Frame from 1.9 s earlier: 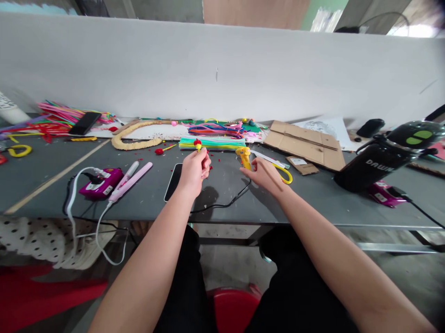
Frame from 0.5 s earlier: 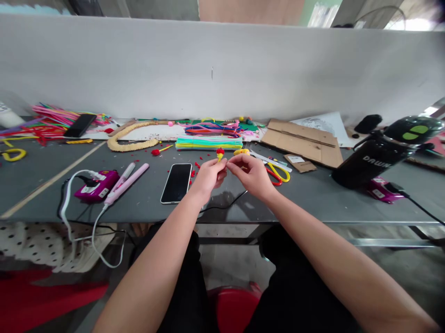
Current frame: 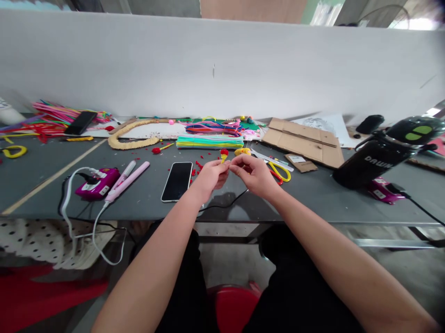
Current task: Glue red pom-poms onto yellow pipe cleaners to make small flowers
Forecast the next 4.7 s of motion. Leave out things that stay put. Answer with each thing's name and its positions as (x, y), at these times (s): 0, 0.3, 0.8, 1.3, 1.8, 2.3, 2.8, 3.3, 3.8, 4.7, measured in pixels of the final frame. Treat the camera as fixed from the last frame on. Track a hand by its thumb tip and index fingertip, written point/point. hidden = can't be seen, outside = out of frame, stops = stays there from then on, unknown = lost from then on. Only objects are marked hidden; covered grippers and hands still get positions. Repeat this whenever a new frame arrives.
yellow pipe cleaner with red flower head: (224, 155) (227, 162) (227, 165) (227, 167) (227, 169) (227, 169) (228, 171) (224, 169) (198, 164) (201, 157)
left hand: (237, 161)/(224, 170) (226, 163)/(222, 171) (228, 166)/(225, 173) (228, 168)/(226, 175) (228, 170)/(226, 176) (226, 170)/(225, 176) (226, 172)/(225, 177) (224, 170)/(222, 176) (198, 167)/(197, 172) (204, 162)/(202, 169)
right hand: (230, 166)/(230, 168) (233, 162)/(233, 165) (232, 161)/(234, 165) (229, 163)/(232, 167) (229, 164)/(233, 171) (228, 166)/(233, 172) (229, 167)/(235, 174) (227, 164)/(230, 168) (221, 162)/(221, 165) (210, 173)/(208, 172)

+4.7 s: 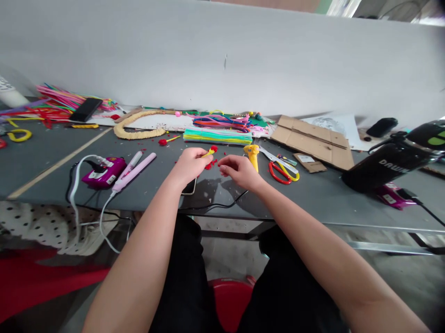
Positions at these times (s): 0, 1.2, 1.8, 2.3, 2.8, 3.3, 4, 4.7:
yellow pipe cleaner with red flower head: (211, 151) (229, 155) (228, 162) (228, 165) stops
left hand: (215, 156)/(212, 163) (234, 161)/(227, 168) (226, 162)/(224, 168) (226, 164)/(225, 171) (225, 164)/(224, 171) (225, 165)/(223, 172) stops
right hand: (219, 167)/(218, 167) (232, 161)/(235, 168) (234, 161)/(236, 165) (231, 161)/(234, 167) (231, 161)/(234, 168) (228, 162)/(233, 168) (226, 164)/(234, 169) (228, 163)/(228, 166)

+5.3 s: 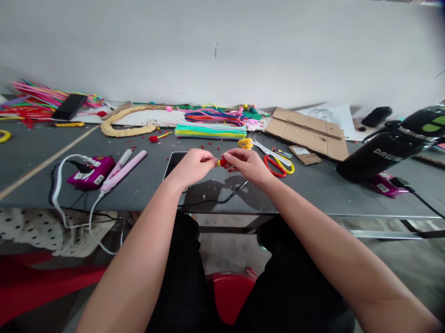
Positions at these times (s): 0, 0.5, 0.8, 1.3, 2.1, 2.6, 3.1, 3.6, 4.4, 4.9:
yellow pipe cleaner with red flower head: (220, 163) (219, 163) (219, 162) (218, 160) (213, 157) (220, 171) stops
left hand: (220, 161)/(216, 170) (218, 161)/(217, 167) (219, 160)/(219, 166) (217, 158)/(215, 166) (213, 158)/(211, 167) (217, 171)/(212, 180) (220, 172)/(216, 178) (219, 170)/(216, 178) (217, 172)/(215, 179) (217, 174)/(215, 181)
right hand: (222, 155)/(221, 160) (221, 162)/(221, 162) (222, 160)/(221, 161) (224, 160)/(220, 157) (236, 163)/(240, 175) (242, 161)/(238, 170) (228, 171)/(225, 168) (223, 174)/(220, 171) (224, 182)/(219, 170) (224, 181)/(221, 172)

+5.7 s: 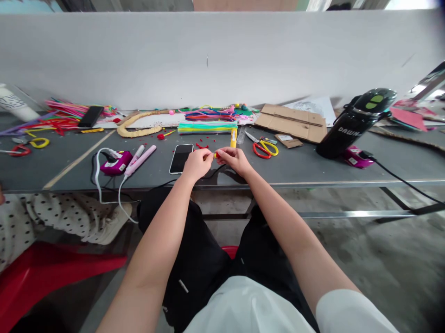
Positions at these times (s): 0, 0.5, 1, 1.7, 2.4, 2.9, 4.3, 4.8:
yellow pipe cleaner with red flower head: (216, 155) (215, 157) (216, 157) (216, 159) (209, 157) (201, 151) stops
yellow hot glue gun: (234, 139) (234, 139) (234, 139) (234, 139) (234, 139) (233, 139) (226, 151) (227, 150)
left hand: (213, 155)/(212, 162) (214, 156)/(213, 163) (214, 157)/(212, 164) (214, 158)/(212, 166) (207, 157)/(207, 164) (200, 151)/(201, 158) stops
right hand: (218, 152)/(216, 154) (216, 155)/(216, 157) (218, 151)/(216, 157) (215, 155)/(215, 159) (222, 147)/(224, 157) (228, 146)/(236, 142) (222, 159)/(224, 163) (222, 159)/(225, 163)

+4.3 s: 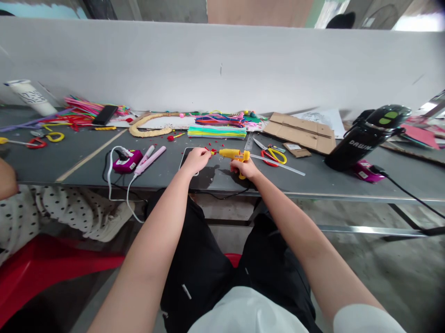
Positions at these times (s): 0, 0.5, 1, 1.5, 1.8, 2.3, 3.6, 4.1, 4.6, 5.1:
yellow pipe cleaner with red flower head: (211, 154) (213, 153) (213, 153) (213, 153) (213, 152) (202, 141) (199, 146) (211, 151) (215, 152) (216, 151)
yellow hot glue gun: (236, 156) (236, 156) (236, 156) (236, 156) (236, 156) (246, 145) (246, 148) stops
left hand: (211, 153)/(210, 160) (211, 153)/(211, 160) (212, 153)/(211, 160) (212, 153)/(211, 160) (212, 152)/(210, 159) (202, 144)/(200, 149) (200, 146)/(199, 151) (217, 157)/(213, 160) (219, 156)/(216, 160) (222, 157)/(216, 159)
right hand: (231, 164)/(233, 168) (231, 164)/(234, 168) (232, 164)/(235, 170) (231, 164)/(235, 169) (232, 164)/(235, 170) (238, 149)/(244, 152) (211, 155)/(210, 157) (216, 160)/(221, 156) (217, 157)/(220, 156) (219, 157)/(220, 159)

